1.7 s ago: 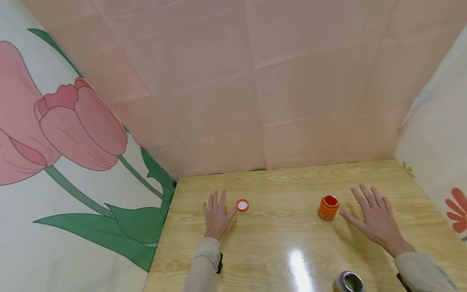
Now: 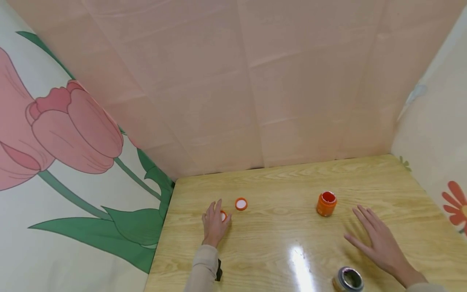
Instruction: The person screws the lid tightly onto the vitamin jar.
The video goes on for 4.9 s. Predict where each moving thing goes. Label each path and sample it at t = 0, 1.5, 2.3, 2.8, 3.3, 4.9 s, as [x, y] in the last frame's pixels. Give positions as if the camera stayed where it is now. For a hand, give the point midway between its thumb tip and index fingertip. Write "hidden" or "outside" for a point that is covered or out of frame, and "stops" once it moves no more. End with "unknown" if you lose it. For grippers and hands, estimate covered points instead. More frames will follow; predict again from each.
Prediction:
left hand: [234, 208] [231, 210] [231, 213] [231, 214] [230, 216] [230, 218]
right hand: [359, 223] [371, 257] unknown

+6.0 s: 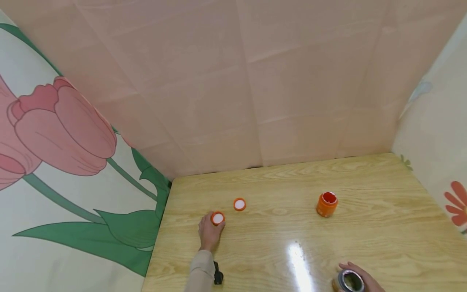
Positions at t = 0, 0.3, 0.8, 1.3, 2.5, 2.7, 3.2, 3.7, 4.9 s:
orange lid with white liner: [217, 218] [217, 220] [219, 222] [221, 224] [231, 230] [232, 230] [236, 233] [241, 237] [250, 245]
gray vitamin jar: [349, 282] [349, 282] [348, 281] [347, 280] [341, 279] [340, 279] [335, 277] [333, 277] [327, 277]
left hand: [227, 219] [227, 220] [229, 221] [231, 224] [241, 229] [242, 230] [245, 233] [250, 236] [260, 245]

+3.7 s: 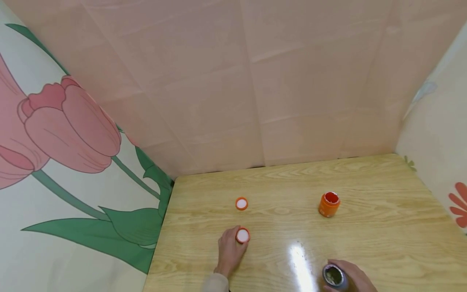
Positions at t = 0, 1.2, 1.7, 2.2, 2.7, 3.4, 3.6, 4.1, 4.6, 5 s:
orange lid with white liner: [242, 236] [251, 244] [255, 248] [256, 249] [258, 251] [262, 252] [263, 252] [265, 254] [269, 255] [273, 255]
gray vitamin jar: [335, 277] [329, 277] [326, 276] [322, 276] [321, 275] [318, 272] [318, 272] [316, 272] stops
left hand: [252, 235] [261, 244] [265, 247] [267, 249] [269, 251] [273, 252] [273, 252] [275, 254] [280, 254] [284, 255]
right hand: [335, 276] [327, 274] [323, 273] [321, 273] [320, 274] [319, 272] [319, 271] [318, 271] stops

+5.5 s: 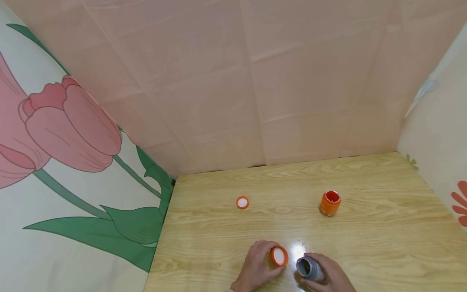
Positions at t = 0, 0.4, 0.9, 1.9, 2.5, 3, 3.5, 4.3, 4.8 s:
orange lid with white liner: [279, 256] [284, 261] [286, 263] [292, 266] [293, 267] stops
left hand: [290, 258] [296, 263] [298, 265] [306, 268] stops

